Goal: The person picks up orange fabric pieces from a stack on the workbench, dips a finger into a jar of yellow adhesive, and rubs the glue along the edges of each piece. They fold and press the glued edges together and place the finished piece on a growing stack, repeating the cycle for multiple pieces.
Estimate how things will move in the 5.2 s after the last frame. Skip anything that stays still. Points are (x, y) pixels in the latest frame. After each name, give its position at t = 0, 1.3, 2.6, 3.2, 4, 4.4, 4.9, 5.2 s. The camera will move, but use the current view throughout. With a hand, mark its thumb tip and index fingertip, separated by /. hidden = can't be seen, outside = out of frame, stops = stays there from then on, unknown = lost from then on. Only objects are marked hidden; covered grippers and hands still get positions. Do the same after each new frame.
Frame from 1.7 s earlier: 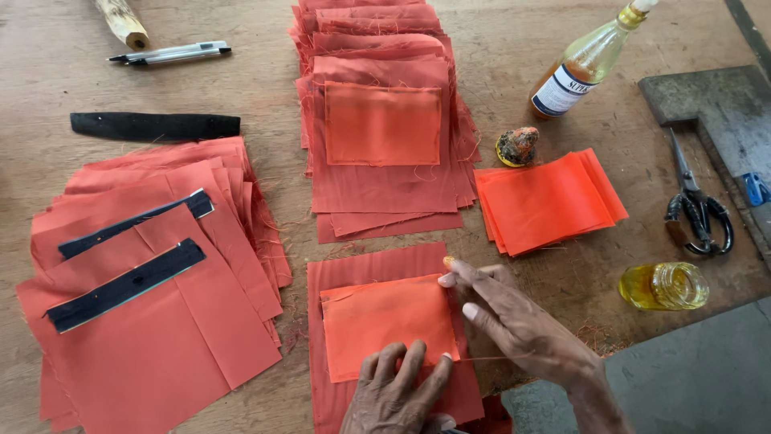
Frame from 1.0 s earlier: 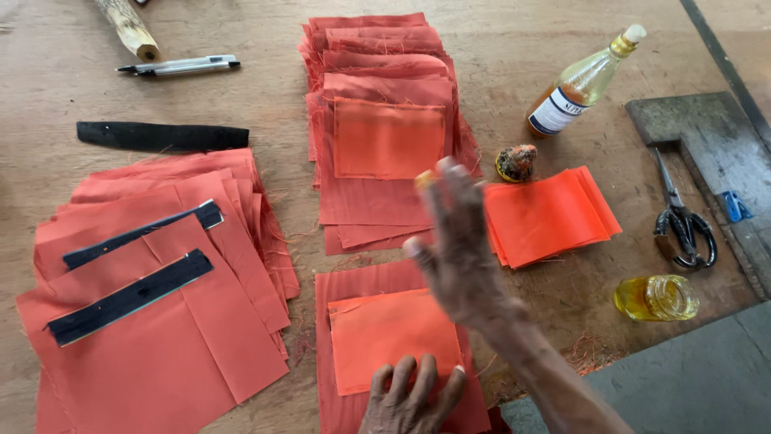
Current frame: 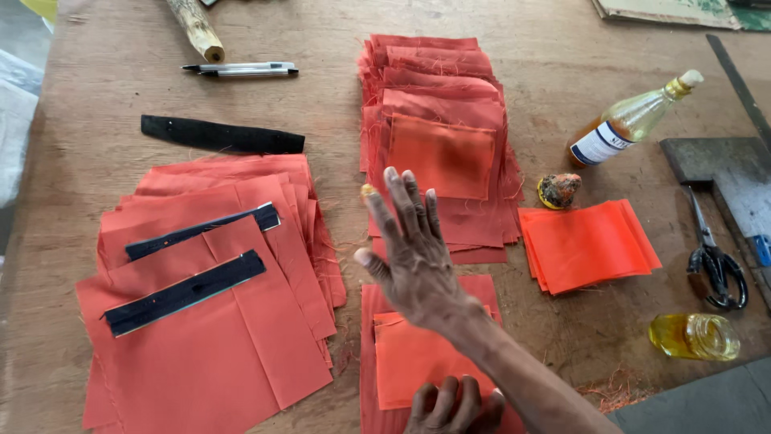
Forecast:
left hand: (487, 404)/(489, 387) (490, 426)/(469, 389) (493, 328)/(482, 259) (460, 322)/(451, 276) (408, 419)/(401, 428) (402, 421)/(392, 423) (412, 403)/(412, 379) (457, 428)/(464, 387)
right hand: (356, 258)/(371, 192) (510, 317)/(545, 266) (517, 394)/(521, 360) (523, 396)/(527, 366) (470, 365)/(460, 341) (496, 334)/(488, 316) (584, 289)/(564, 275) (513, 240)/(491, 237)

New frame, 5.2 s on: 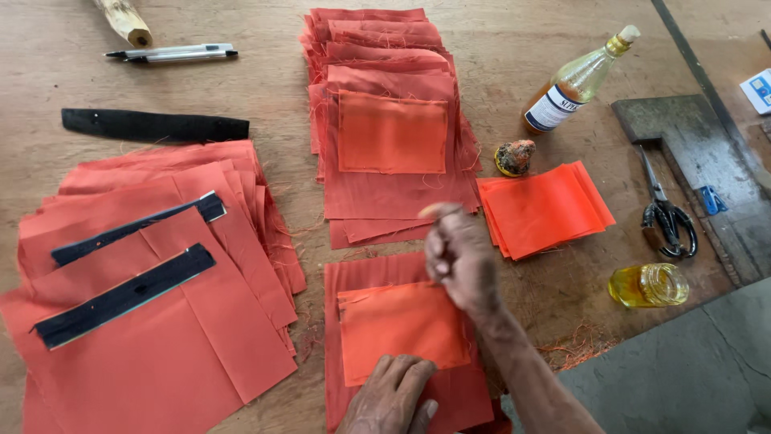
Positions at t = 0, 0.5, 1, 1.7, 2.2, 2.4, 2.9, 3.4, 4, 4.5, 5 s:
red fabric panel with orange pocket: (404, 341) (404, 341) (413, 336) (407, 173) (427, 152) stops
small orange fabric piece: (542, 209) (542, 209) (542, 209) (542, 209) (542, 209) (542, 209) (551, 202) (546, 210) (572, 339) (560, 339) (563, 330)
left hand: (427, 407)/(432, 366) (426, 405)/(442, 390) (397, 322)/(397, 281) (408, 113)/(409, 103) (462, 112)/(459, 90) (530, 189)/(525, 177) (527, 181)/(533, 173) (540, 201)/(561, 200) (570, 332)/(605, 309) (575, 332)/(589, 299) (579, 329)/(594, 289)
right hand: (460, 210)/(439, 210) (337, 222)/(308, 229) (438, 266)/(430, 226) (557, 287)/(572, 251) (551, 322)/(567, 292) (544, 335)/(564, 305) (602, 355)/(618, 328) (651, 335)/(675, 287) (653, 316)/(646, 291) (694, 321)/(720, 284) outside

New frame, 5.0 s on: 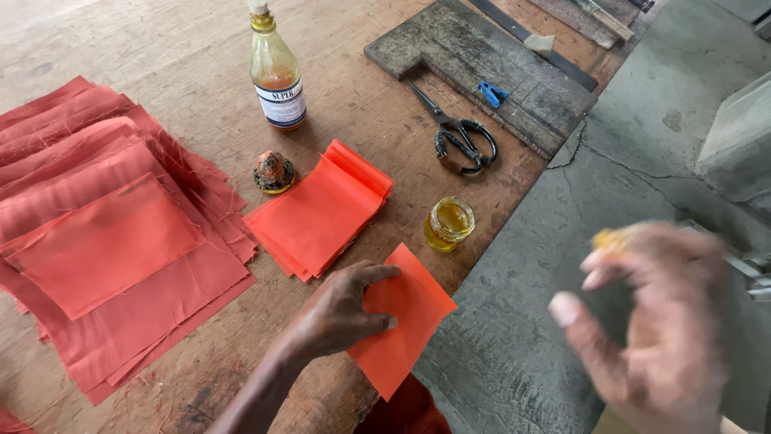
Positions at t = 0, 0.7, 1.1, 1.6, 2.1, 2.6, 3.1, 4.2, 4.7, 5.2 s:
left hand: (391, 324)/(398, 268) (381, 328)/(396, 265) (376, 327)/(398, 264) (370, 329)/(398, 267) (373, 329)/(398, 267) (381, 317)/(396, 266) (365, 315)/(382, 271) (372, 327)/(381, 272) (366, 354)/(388, 275) (369, 346)/(386, 272)
right hand: (563, 306)/(610, 256) (449, 371)/(457, 296) (447, 365)/(457, 297) (454, 353)/(453, 296) (469, 344)/(453, 296) (443, 368)/(428, 342) (463, 265)/(444, 223) (557, 320)/(596, 256) (439, 390)/(448, 312) (420, 425)/(435, 388)

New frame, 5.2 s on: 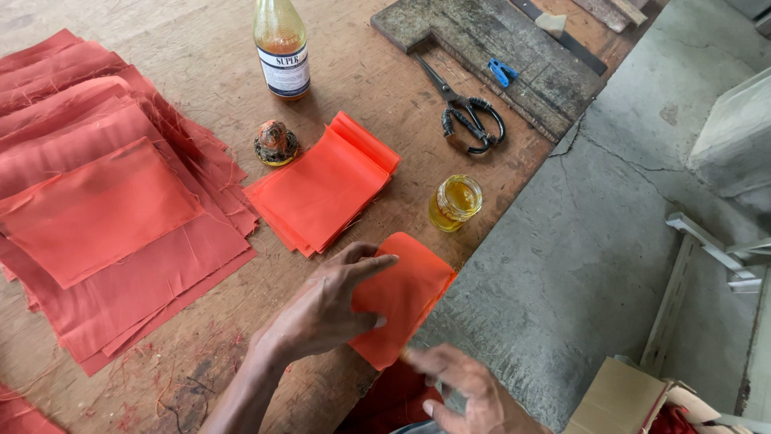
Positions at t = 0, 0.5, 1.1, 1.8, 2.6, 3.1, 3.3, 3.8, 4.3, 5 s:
left hand: (377, 323)/(395, 251) (342, 319)/(356, 300) (355, 321)/(354, 262) (350, 322)/(350, 261) (365, 300)/(352, 260) (354, 294)/(346, 263) (354, 292)/(347, 260) (354, 306)/(347, 261) (358, 287)/(347, 244) (405, 253)/(403, 234)
right hand: (425, 401)/(447, 366) (425, 398)/(400, 361) (425, 391)/(410, 346) (475, 342)/(445, 299) (496, 275)/(497, 239) (491, 223)/(463, 208) (493, 219)/(459, 208) (499, 326)/(513, 269) (426, 399)/(415, 324) (418, 397)/(379, 371)

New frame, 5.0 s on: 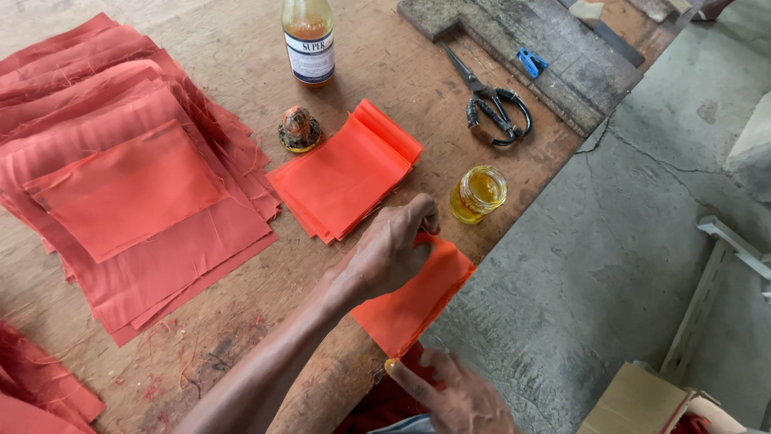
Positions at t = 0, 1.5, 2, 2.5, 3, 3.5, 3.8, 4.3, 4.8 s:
small orange fabric piece: (413, 294) (480, 303) (475, 322) (408, 281) (400, 277) stops
left hand: (426, 243)/(425, 224) (477, 341)/(453, 341) (438, 310)/(451, 263) (383, 283)/(382, 230) (377, 278)/(372, 226) (374, 277)/(373, 228) (372, 275)/(370, 229) stops
right hand: (433, 388)/(395, 360) (502, 218)/(474, 199) (526, 216)/(506, 181) (570, 309)/(594, 253) (462, 362)/(467, 290) (449, 374)/(465, 320) (477, 361)/(465, 332) (489, 232)/(477, 194) (501, 222)/(483, 190)

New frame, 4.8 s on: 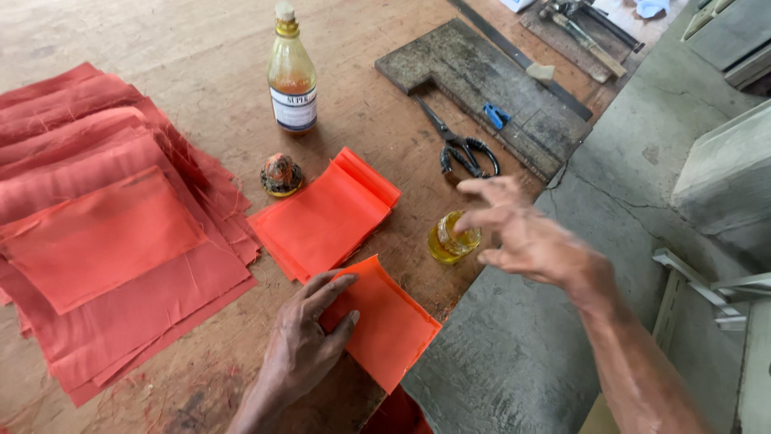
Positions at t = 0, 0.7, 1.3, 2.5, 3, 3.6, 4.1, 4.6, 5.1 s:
small orange fabric piece: (379, 322) (381, 322) (380, 321) (380, 320) (381, 325) (382, 333) (376, 337) (393, 260) (387, 328)
left hand: (352, 317)/(352, 275) (352, 320)/(351, 276) (352, 319)/(349, 273) (351, 320)/(350, 274) (353, 313)/(352, 279) (332, 323)/(359, 313) (348, 359)/(376, 322) (380, 321)/(355, 265) (376, 383)/(358, 328)
right hand: (477, 267)/(459, 236) (457, 392)/(452, 320) (431, 414)/(412, 358) (429, 417)/(393, 391) (457, 395)/(428, 359) (484, 274)/(459, 235) (473, 264)/(448, 246) (504, 264)/(485, 245) (500, 293)/(493, 233)

